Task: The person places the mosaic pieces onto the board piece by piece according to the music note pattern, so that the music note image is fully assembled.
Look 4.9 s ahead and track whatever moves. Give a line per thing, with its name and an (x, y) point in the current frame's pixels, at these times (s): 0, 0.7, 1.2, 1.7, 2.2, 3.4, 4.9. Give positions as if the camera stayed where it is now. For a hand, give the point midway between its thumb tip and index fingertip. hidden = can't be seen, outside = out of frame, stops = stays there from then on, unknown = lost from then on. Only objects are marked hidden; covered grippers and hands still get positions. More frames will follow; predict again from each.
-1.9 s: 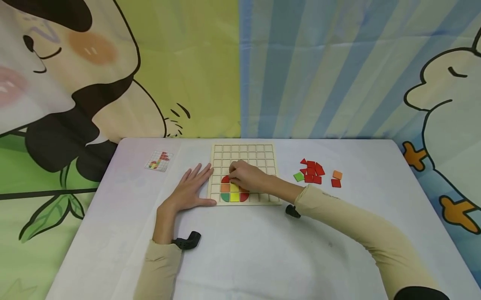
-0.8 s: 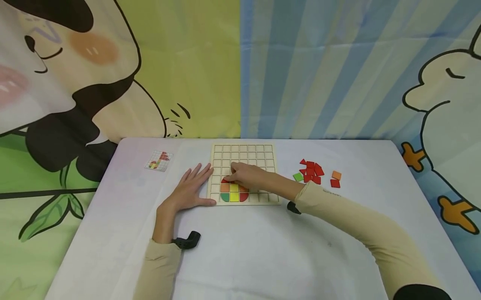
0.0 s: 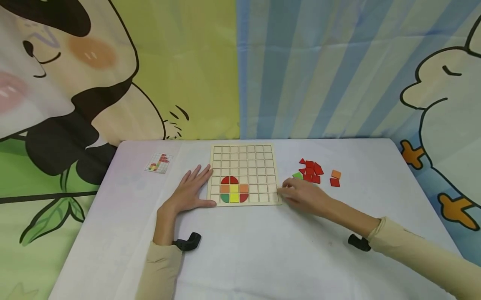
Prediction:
green square tile: (298, 176) (297, 178) (262, 177) (243, 179) stops
orange square tile: (336, 174) (336, 174) (336, 174) (336, 174) (336, 174) (336, 172) (246, 171)
right hand: (280, 198) (299, 181) (260, 179) (241, 183) (242, 184) (337, 176) (243, 175)

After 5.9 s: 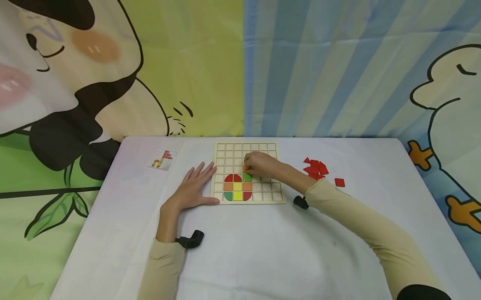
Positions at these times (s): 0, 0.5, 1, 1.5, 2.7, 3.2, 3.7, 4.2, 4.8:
red square tile: (340, 182) (340, 182) (340, 182) (340, 181) (278, 167) (248, 162) stops
right hand: (244, 174) (271, 188) (339, 186) (339, 190) (277, 172) (244, 165) (243, 165) (272, 160) (316, 177)

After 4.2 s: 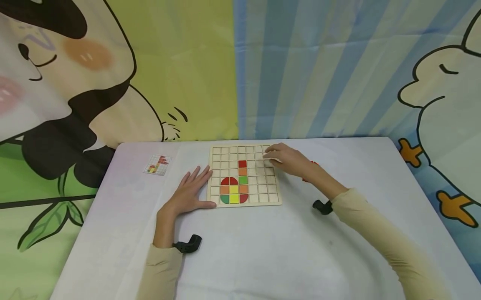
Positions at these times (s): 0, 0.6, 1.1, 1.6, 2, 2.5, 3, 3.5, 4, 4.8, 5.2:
red square tile: (309, 170) (309, 170) (312, 173) (311, 170) (284, 163) (244, 156) stops
red square tile: (307, 179) (307, 179) (307, 179) (307, 179) (307, 179) (307, 179) (307, 179) (307, 179) (307, 180) (247, 150) (241, 149)
red square tile: hidden hidden (319, 180) (328, 196) stops
right hand: (266, 161) (311, 177) (314, 178) (312, 175) (283, 168) (241, 160) (242, 158) (304, 169) (308, 187) (244, 152) (238, 151)

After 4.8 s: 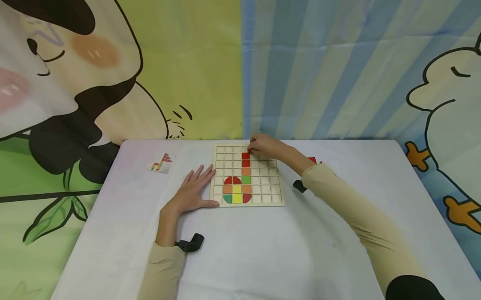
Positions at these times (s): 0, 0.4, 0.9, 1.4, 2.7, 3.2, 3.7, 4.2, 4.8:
red square tile: (333, 198) (333, 198) (333, 198) (333, 198) (295, 176) (257, 152) (254, 155) stops
right hand: (248, 152) (242, 150) (244, 149) (301, 166) (294, 182) (254, 156) (252, 158) (258, 162) (307, 198)

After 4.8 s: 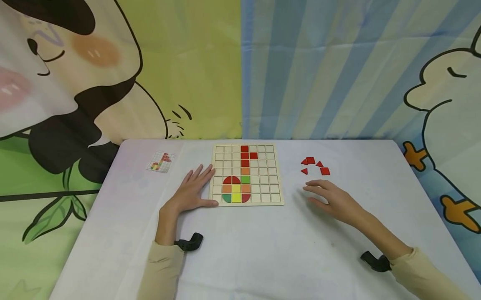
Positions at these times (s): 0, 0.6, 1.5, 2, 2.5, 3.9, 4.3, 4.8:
red square tile: (325, 171) (325, 171) (320, 171) (261, 163) (254, 163) stops
red square tile: (310, 160) (310, 160) (310, 160) (310, 160) (310, 160) (310, 160) (308, 158) (274, 160)
right hand: (306, 197) (319, 183) (317, 176) (259, 167) (251, 167) (311, 167) (307, 163) (272, 166)

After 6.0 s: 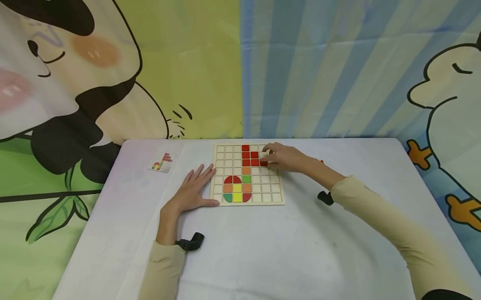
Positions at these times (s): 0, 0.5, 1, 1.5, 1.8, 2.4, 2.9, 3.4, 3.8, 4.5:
red triangle tile: (322, 163) (322, 163) (322, 163) (321, 164) (321, 163) (310, 165) (276, 160) (273, 160) stops
right hand: (265, 166) (311, 165) (324, 163) (322, 167) (321, 168) (308, 170) (273, 163) (268, 164) (267, 164) (304, 169)

